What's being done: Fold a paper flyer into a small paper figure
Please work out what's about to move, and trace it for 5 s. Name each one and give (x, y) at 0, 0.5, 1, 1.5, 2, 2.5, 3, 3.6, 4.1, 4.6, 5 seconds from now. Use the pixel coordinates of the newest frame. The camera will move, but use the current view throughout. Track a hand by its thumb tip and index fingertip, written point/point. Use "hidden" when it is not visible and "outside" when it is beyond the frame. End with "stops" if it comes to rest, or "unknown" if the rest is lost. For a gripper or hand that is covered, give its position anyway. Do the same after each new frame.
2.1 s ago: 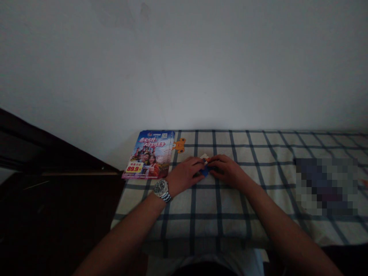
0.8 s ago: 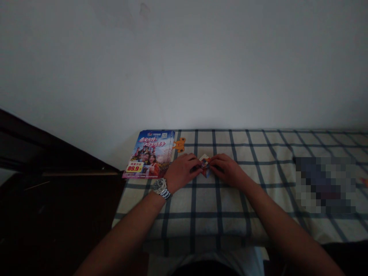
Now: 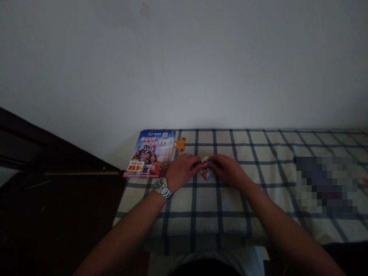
left hand: (202, 166)/(201, 164) (203, 163)/(201, 161) (202, 162)/(200, 162) (203, 162)/(201, 162) (202, 164)/(201, 163) (205, 164)/(205, 159) (206, 163)/(205, 162) (204, 163)/(204, 163) (204, 164)/(203, 163) (205, 162)/(204, 159) (201, 158)/(202, 158)
right hand: (211, 166)/(209, 163) (210, 162)/(208, 158) (210, 162)/(207, 161) (207, 163)/(207, 161) (208, 164)/(208, 158) (211, 162)/(212, 160) (209, 163)/(211, 161) (209, 164)/(210, 163) (209, 164)/(209, 163) (212, 160)/(213, 161) (214, 159)/(215, 160)

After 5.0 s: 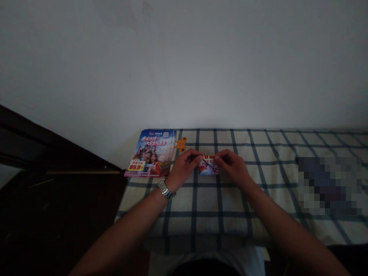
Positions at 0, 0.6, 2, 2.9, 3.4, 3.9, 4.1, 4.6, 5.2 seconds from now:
left hand: (202, 157)/(203, 157) (202, 157)/(203, 158) (204, 162)/(200, 162) (204, 162)/(201, 164) (207, 164)/(205, 165) (207, 165)/(204, 165) (207, 166)/(204, 164) (205, 163)/(205, 161) (203, 160)/(203, 159)

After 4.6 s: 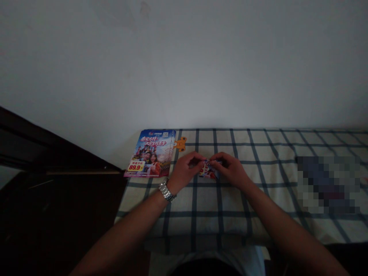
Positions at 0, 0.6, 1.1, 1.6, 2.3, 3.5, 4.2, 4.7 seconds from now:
right hand: (211, 163)/(211, 162) (214, 159)/(214, 160) (215, 158)/(215, 158) (215, 158)/(215, 158) (217, 156)/(215, 159) (214, 159)/(215, 159) (212, 162)/(213, 162) (211, 163)/(215, 163)

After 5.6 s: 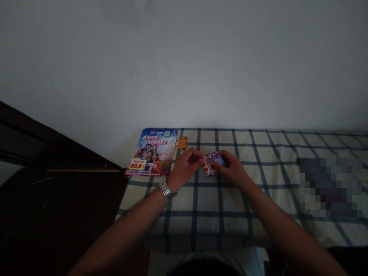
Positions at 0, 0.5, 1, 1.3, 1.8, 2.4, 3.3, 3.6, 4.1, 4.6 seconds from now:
small folded paper flyer: (212, 163) (213, 161) (213, 161) (214, 160) (213, 158) (213, 156) (207, 161) (203, 157) stops
right hand: (211, 164)/(213, 158) (211, 164)/(213, 164) (212, 164)/(214, 165) (213, 164)/(214, 165) (212, 163)/(214, 161) (213, 163)/(215, 164) stops

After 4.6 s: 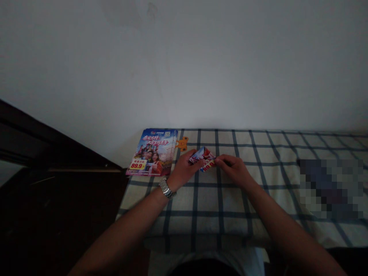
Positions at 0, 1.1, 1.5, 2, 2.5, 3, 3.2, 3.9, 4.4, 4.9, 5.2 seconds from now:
small folded paper flyer: (204, 158) (212, 155) (210, 156) (209, 156) (205, 159) (208, 162) (207, 161) (204, 166) (204, 166) (206, 163) (205, 163)
left hand: (205, 160)/(202, 159) (203, 155)/(201, 158) (202, 155)/(200, 158) (204, 160)/(202, 156) (204, 161)/(202, 161) (206, 164)/(206, 163) (204, 166)/(206, 160) (201, 172)/(206, 166) (205, 178)/(206, 169) (203, 171)/(204, 168) (202, 167)/(202, 165)
right hand: (215, 160)/(214, 166) (218, 157)/(219, 163) (218, 157)/(218, 163) (216, 160)/(216, 163) (214, 163)/(213, 161) (215, 164)/(212, 163) (216, 164)/(213, 162) (210, 174)/(208, 171) (211, 176)/(208, 173) (213, 170)/(210, 170) (212, 165)/(211, 168)

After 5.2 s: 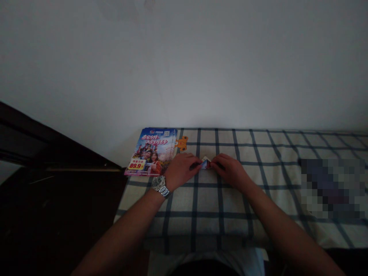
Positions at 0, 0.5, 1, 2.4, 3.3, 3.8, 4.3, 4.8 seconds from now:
small folded paper flyer: (205, 163) (205, 162) (205, 162) (207, 162) (209, 167) (210, 168) (209, 169) (210, 162)
left hand: (202, 167)/(202, 165) (202, 165)/(202, 162) (201, 164)/(202, 162) (206, 164)/(208, 158) (208, 165)/(208, 163) (208, 165)/(208, 164) (208, 165)/(208, 165) (204, 158)/(203, 156)
right hand: (212, 164)/(211, 168) (210, 162)/(211, 165) (209, 162)/(210, 156) (212, 164)/(210, 163) (210, 166)/(209, 167) (211, 165)/(210, 169) (210, 166)/(208, 168) (215, 160)/(214, 163)

